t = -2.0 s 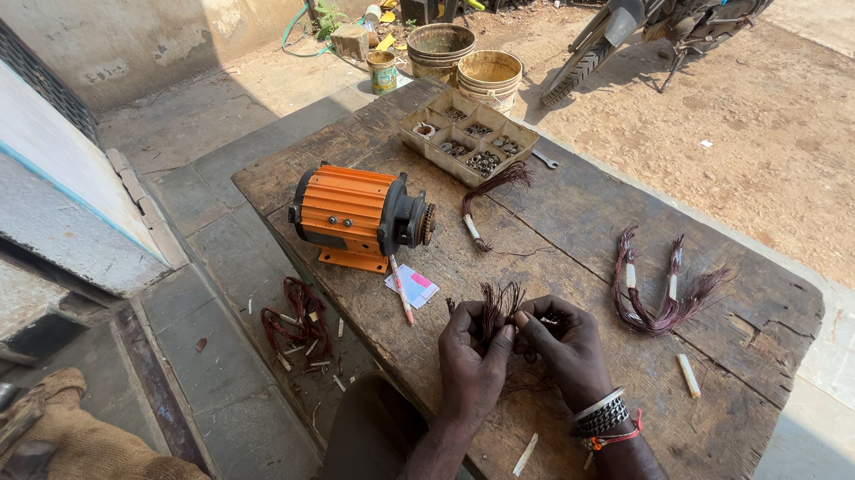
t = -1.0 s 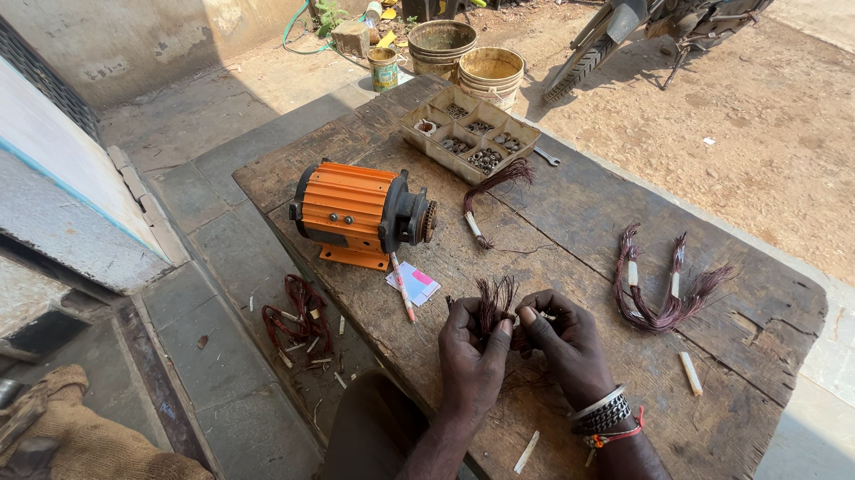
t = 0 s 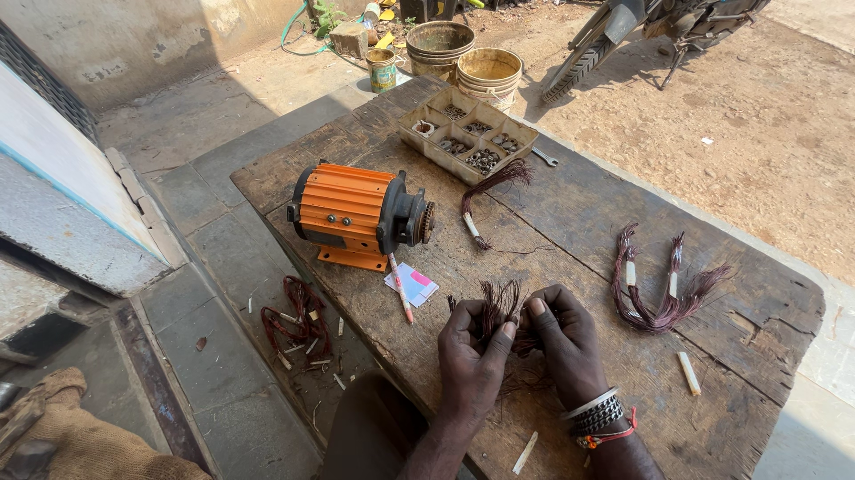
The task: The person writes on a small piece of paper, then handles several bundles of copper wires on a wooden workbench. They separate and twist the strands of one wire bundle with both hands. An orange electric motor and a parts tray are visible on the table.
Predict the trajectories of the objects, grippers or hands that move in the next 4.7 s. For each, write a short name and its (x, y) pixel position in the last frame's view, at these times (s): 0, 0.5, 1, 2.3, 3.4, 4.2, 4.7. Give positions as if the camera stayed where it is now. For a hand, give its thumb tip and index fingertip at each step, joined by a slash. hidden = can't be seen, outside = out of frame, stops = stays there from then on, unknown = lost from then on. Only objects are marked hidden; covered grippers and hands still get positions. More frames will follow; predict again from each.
right hand: (535, 303)/(529, 309) (536, 307)/(526, 311) (526, 310)/(527, 315) (521, 311)/(517, 306) (532, 326)/(533, 324) (528, 328)/(532, 320) (532, 332)/(522, 277)

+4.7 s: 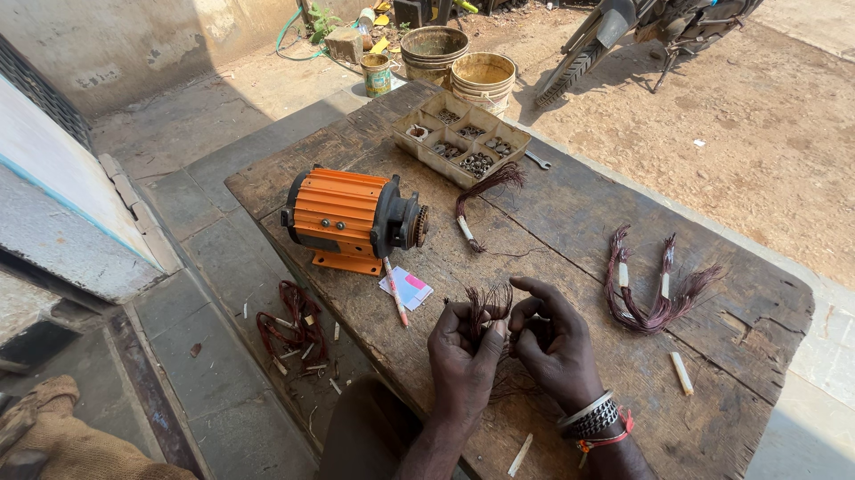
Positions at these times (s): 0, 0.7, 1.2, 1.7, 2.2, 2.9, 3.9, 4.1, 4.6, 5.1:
right hand: (525, 336)/(515, 280) (522, 332)/(519, 284) (521, 331)/(526, 281) (519, 331)/(527, 283) (519, 331)/(529, 311) (521, 329)/(516, 282) (507, 327)/(516, 326) (507, 330)/(516, 326) (513, 342)/(518, 342) (520, 342)/(512, 292)

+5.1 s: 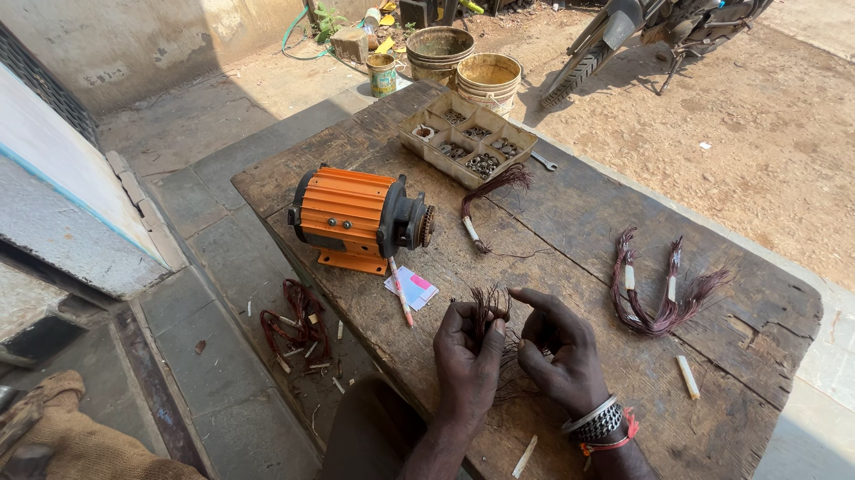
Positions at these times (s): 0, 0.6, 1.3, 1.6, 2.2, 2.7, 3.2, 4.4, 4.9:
right hand: (527, 343)/(519, 293) (527, 342)/(519, 280) (520, 340)/(529, 300) (522, 342)/(521, 290) (522, 340)/(524, 303) (521, 337)/(520, 298) (515, 321)/(518, 319) (520, 325)/(520, 309) (523, 318)/(528, 308)

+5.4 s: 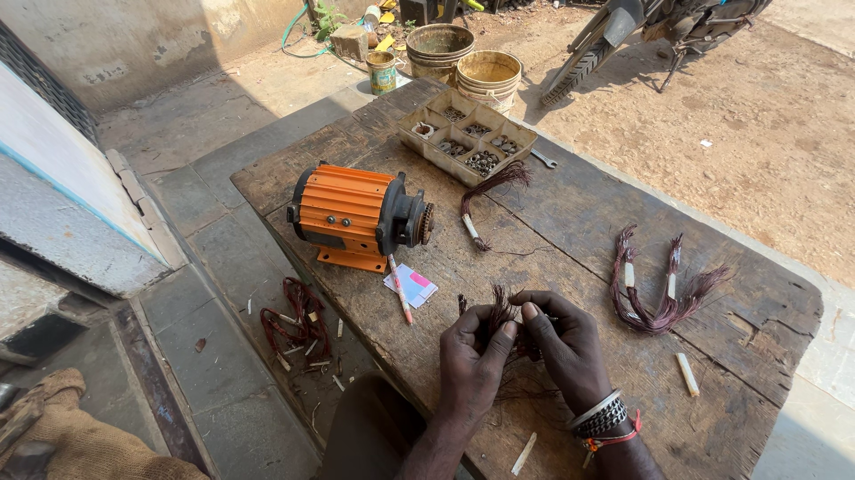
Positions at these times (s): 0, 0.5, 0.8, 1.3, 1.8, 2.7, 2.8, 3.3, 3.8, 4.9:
left hand: (511, 323)/(515, 321) (508, 320)/(510, 318) (509, 321)/(507, 317) (496, 317)/(499, 311) (503, 321)/(503, 314) stops
right hand: (527, 309)/(514, 302) (530, 316)/(531, 322) (520, 315)/(521, 320) (533, 329)/(524, 317) (514, 324)/(519, 317) (521, 325)/(528, 292) (522, 326)/(525, 279) (519, 325)/(529, 315) (520, 327)/(526, 297) (517, 327)/(518, 303)

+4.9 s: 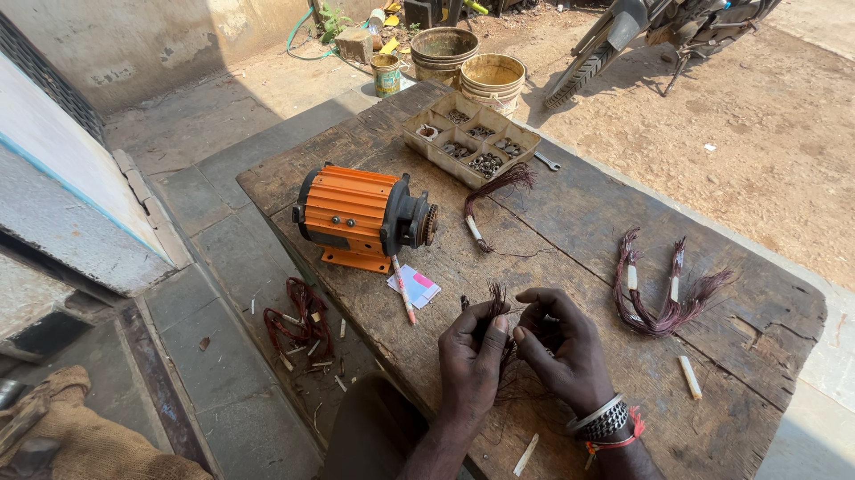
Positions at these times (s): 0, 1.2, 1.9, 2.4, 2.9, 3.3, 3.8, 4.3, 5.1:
left hand: (501, 318)/(509, 311) (510, 328)/(495, 298) (500, 319)/(503, 310) stops
right hand: (518, 328)/(519, 305) (531, 332)/(518, 318) (515, 330)/(531, 329) (517, 332)/(524, 288) (517, 330)/(533, 312) (519, 335)/(533, 336) (535, 339)/(524, 291) (535, 340)/(521, 288) (533, 339)/(523, 299)

